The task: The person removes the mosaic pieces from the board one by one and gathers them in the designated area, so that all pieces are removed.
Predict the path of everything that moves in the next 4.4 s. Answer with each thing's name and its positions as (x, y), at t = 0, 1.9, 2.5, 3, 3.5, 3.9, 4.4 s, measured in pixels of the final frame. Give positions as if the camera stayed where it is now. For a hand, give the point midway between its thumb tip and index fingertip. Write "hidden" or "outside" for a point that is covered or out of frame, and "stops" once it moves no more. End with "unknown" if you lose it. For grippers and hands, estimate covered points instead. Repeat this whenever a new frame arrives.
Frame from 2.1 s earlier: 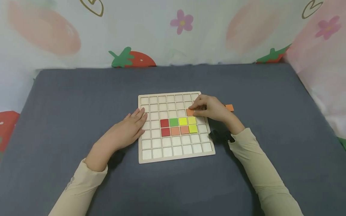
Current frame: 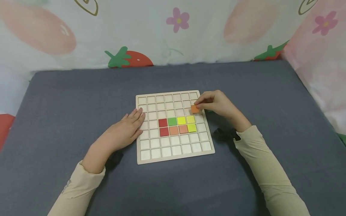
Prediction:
orange square tile: hidden (218, 104) (224, 102) (228, 102) (235, 102) (237, 103) (238, 104)

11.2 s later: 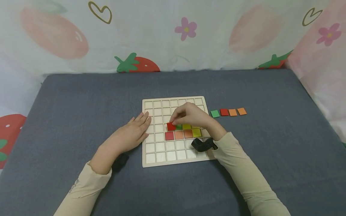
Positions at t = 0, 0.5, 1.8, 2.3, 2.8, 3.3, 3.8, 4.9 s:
red square tile: (171, 127) (176, 125) (191, 126) (199, 126) (211, 125) (217, 126) stops
right hand: (170, 123) (174, 122) (189, 122) (197, 122) (207, 121) (213, 122) stops

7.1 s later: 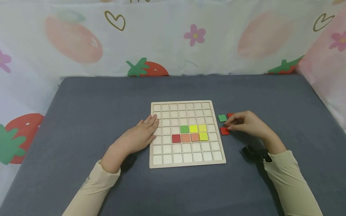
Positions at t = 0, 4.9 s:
right hand: (221, 125) (182, 127)

